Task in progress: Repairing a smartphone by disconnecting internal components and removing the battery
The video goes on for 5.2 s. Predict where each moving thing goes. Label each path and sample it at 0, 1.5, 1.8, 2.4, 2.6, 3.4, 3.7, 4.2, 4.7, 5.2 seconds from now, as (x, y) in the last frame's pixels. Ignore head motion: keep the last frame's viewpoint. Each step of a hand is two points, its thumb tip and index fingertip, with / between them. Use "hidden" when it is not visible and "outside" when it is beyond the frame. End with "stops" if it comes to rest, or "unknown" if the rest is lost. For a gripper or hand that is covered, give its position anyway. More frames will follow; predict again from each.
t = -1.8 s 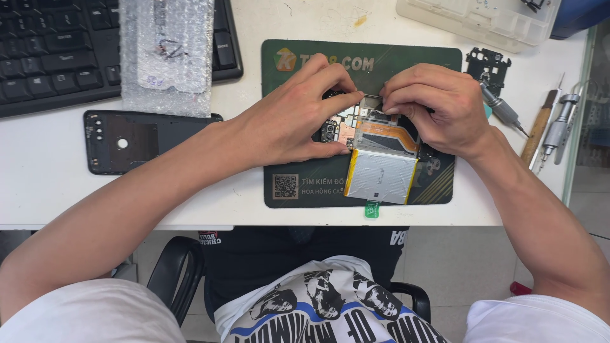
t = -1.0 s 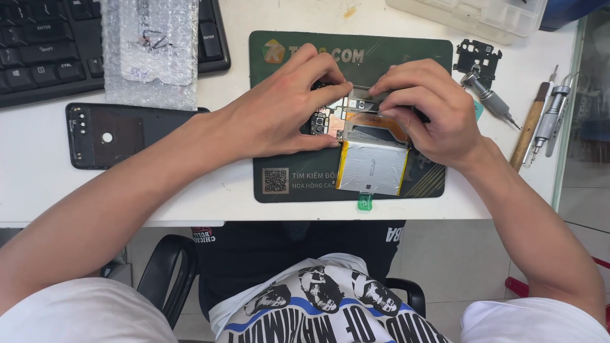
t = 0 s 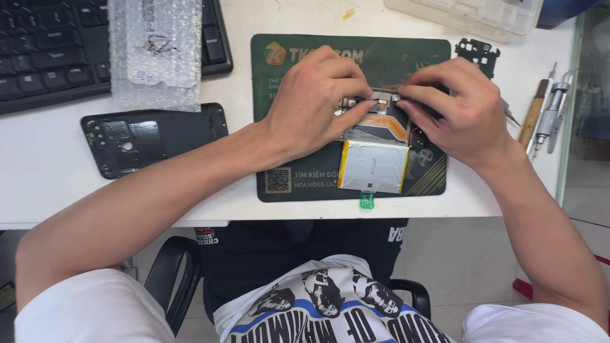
opened smartphone body: (370, 120) (364, 124) (365, 124) (362, 127) (363, 126) (362, 128) (362, 127) (362, 116) (360, 107) (366, 105)
silver battery with yellow edges: (375, 168) (375, 168) (375, 168) (375, 168) (375, 168) (375, 168) (375, 168) (373, 161) (374, 153) (379, 152)
clear adhesive film: (383, 101) (379, 103) (381, 103) (378, 107) (380, 100) (379, 109) (379, 106) (376, 91) (375, 83) (377, 83)
left hand: (374, 102)/(367, 98) (344, 160)/(363, 96) (346, 160)/(364, 97) (345, 161)/(361, 99) (345, 163)/(362, 95) (343, 165)/(361, 100) (343, 164)/(360, 99) (345, 160)/(355, 85) (346, 154)/(361, 65) (347, 152)/(358, 64)
right hand: (399, 93)/(405, 89) (397, 88)/(402, 98) (401, 95)/(405, 104) (397, 104)/(405, 106) (397, 112)/(409, 99) (407, 106)/(407, 111) (401, 105)/(409, 108) (422, 76)/(409, 90) (415, 68)/(405, 81) (422, 70)/(407, 84)

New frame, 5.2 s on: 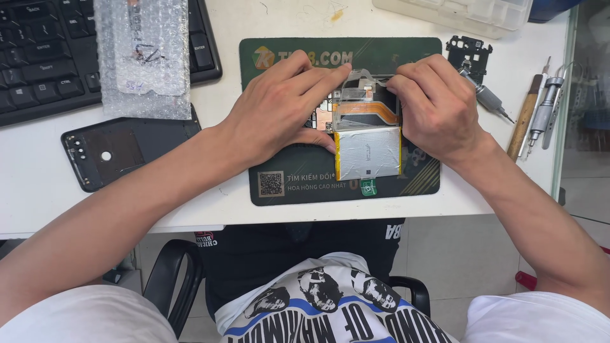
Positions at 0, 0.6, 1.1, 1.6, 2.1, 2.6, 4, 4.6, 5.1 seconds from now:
silver battery with yellow edges: (368, 153) (362, 165) stops
left hand: (338, 154)/(345, 66) (337, 155)/(345, 70) (339, 153)/(344, 68) (336, 151)/(338, 69) (334, 150)/(338, 73) (334, 151)/(340, 69) (332, 155)/(338, 76) (331, 157)/(341, 76) (332, 159)/(341, 80)
right hand: (409, 70)/(396, 84) (380, 80)/(386, 70) (388, 69)/(384, 79) (395, 70)/(392, 84) (383, 80)/(387, 82) (381, 79)/(380, 84) (377, 88)/(390, 95) (404, 87)/(401, 105) (399, 95)/(397, 106)

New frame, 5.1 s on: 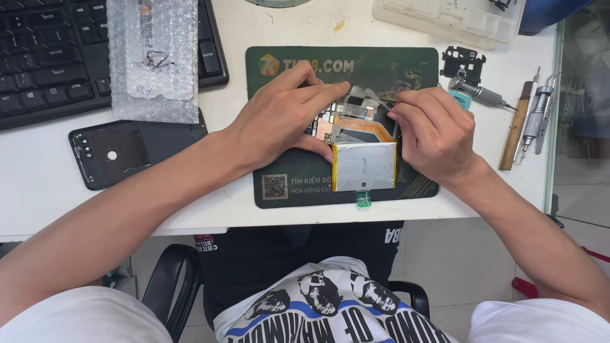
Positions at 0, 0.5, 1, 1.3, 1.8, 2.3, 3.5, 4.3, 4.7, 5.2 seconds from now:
opened smartphone body: (353, 122) (353, 125) (372, 137) (373, 134) (375, 132) (374, 133) (369, 133) (359, 126) (355, 129) (358, 133)
silver battery with yellow edges: (364, 167) (364, 167) (364, 167) (364, 167) (364, 167) (364, 167) (364, 167) (364, 167) (364, 167) (353, 178)
clear adhesive film: (367, 99) (369, 102) (392, 123) (390, 118) (392, 121) (389, 121) (380, 113) (362, 108) (361, 110) (366, 116)
left hand: (335, 162)/(345, 86) (331, 165)/(345, 86) (403, 121)/(389, 101) (397, 115)/(393, 106) (397, 113)/(391, 115) (396, 114)/(390, 119) (379, 119)/(380, 104) (371, 149)/(368, 105) (357, 155)/(375, 77) (354, 118)/(347, 110)
right hand: (401, 101)/(398, 112) (394, 104)/(403, 112) (395, 125)/(406, 103) (387, 161)/(404, 96) (394, 147)/(400, 101) (396, 148)/(398, 102) (388, 115)/(394, 107) (382, 104)/(383, 104) (386, 109)/(386, 111) (377, 115)/(385, 107)

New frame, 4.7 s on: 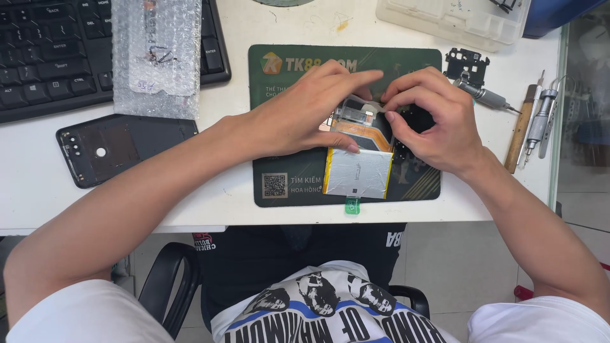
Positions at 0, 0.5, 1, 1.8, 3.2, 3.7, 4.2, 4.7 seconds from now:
opened smartphone body: (356, 128) (360, 132) (342, 128) (340, 127) (334, 125) (334, 127) (346, 123) (350, 128)
silver battery with yellow edges: (357, 173) (353, 176) (354, 176) (354, 176) (354, 176) (354, 176) (342, 175) (349, 176)
clear adhesive film: (363, 110) (368, 116) (353, 128) (346, 133) (338, 134) (339, 136) (363, 113) (363, 113)
left hand: (359, 154)/(378, 75) (356, 117)/(349, 108) (325, 154)/(347, 112) (315, 153)/(346, 104) (318, 156)/(343, 106) (318, 157)/(344, 103) (313, 157)/(344, 95) (315, 157)/(347, 95)
right hand: (388, 108)/(389, 110) (379, 114)/(387, 106) (347, 128)/(354, 124) (362, 121)/(354, 134) (348, 132)/(342, 139) (340, 140)/(337, 126) (323, 202)/(342, 158) (365, 199)/(351, 180)

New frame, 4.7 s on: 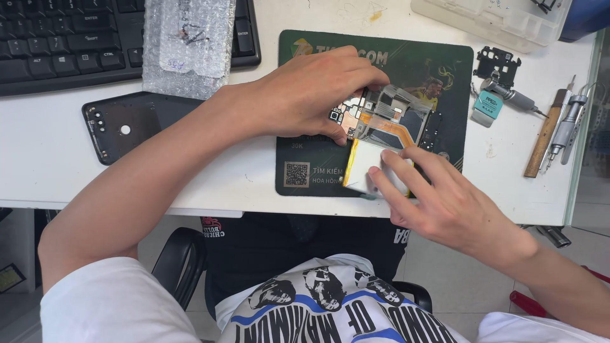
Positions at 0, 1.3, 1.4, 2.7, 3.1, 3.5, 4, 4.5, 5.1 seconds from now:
opened smartphone body: (379, 121) (362, 111) (362, 110) (378, 119) (376, 117) (355, 113) (356, 113) (366, 116) (365, 119)
silver battery with yellow edges: (372, 170) (396, 130) (394, 129) (383, 162) (372, 173) stops
clear adhesive film: (398, 105) (398, 105) (398, 105) (398, 105) (398, 105) (390, 111) (379, 119) (369, 127) (369, 127)
left hand: (340, 149)/(380, 86) (343, 150)/(395, 63) (344, 151)/(395, 59) (340, 149)/(354, 96) (341, 150)/(359, 93) (343, 148)/(364, 84) (340, 148)/(369, 94) (339, 145)/(365, 95) (340, 142)/(367, 107)
right hand: (389, 194)/(378, 173) (385, 135)/(389, 114) (383, 137)/(391, 117) (414, 157)/(398, 152) (381, 218)/(378, 165) (362, 132)/(362, 129) (367, 128)/(368, 134) (383, 117)/(382, 134) (386, 115)/(375, 128)

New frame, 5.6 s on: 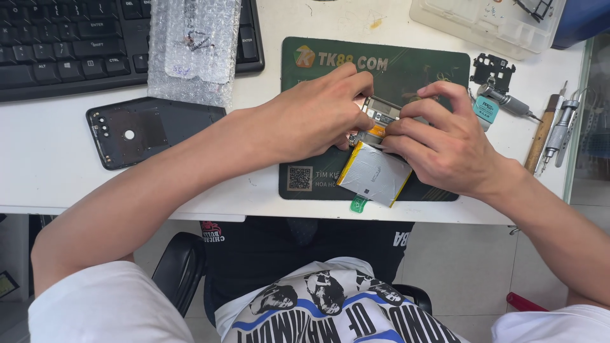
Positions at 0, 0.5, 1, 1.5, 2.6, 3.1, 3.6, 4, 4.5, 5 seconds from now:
opened smartphone body: (378, 121) (376, 121) (382, 128) (384, 130) (389, 133) (388, 135) (392, 135) (396, 126) (402, 126) (403, 126)
silver battery with yellow edges: (375, 174) (375, 174) (375, 174) (375, 174) (375, 174) (375, 174) (375, 174) (396, 172) stops
clear adhesive film: (376, 137) (379, 138) (385, 134) (387, 135) (400, 123) (400, 123) (405, 119) (407, 109) stops
left hand: (343, 134)/(351, 135) (339, 134)/(346, 135) (344, 136)/(351, 133) (345, 141)/(349, 134) (344, 137)/(388, 114) (343, 139)/(390, 112) (347, 138)/(391, 113) (361, 142)/(392, 102) (361, 133)/(386, 101) (362, 133)/(382, 105)
right hand: (390, 128)/(389, 141) (383, 145)/(384, 132) (402, 122)/(403, 126) (400, 129)/(403, 129) (419, 125)/(420, 129) (425, 129)/(422, 130) (410, 128)/(421, 115) (426, 99)/(424, 109) (427, 99)/(426, 109) (437, 105)/(429, 116)

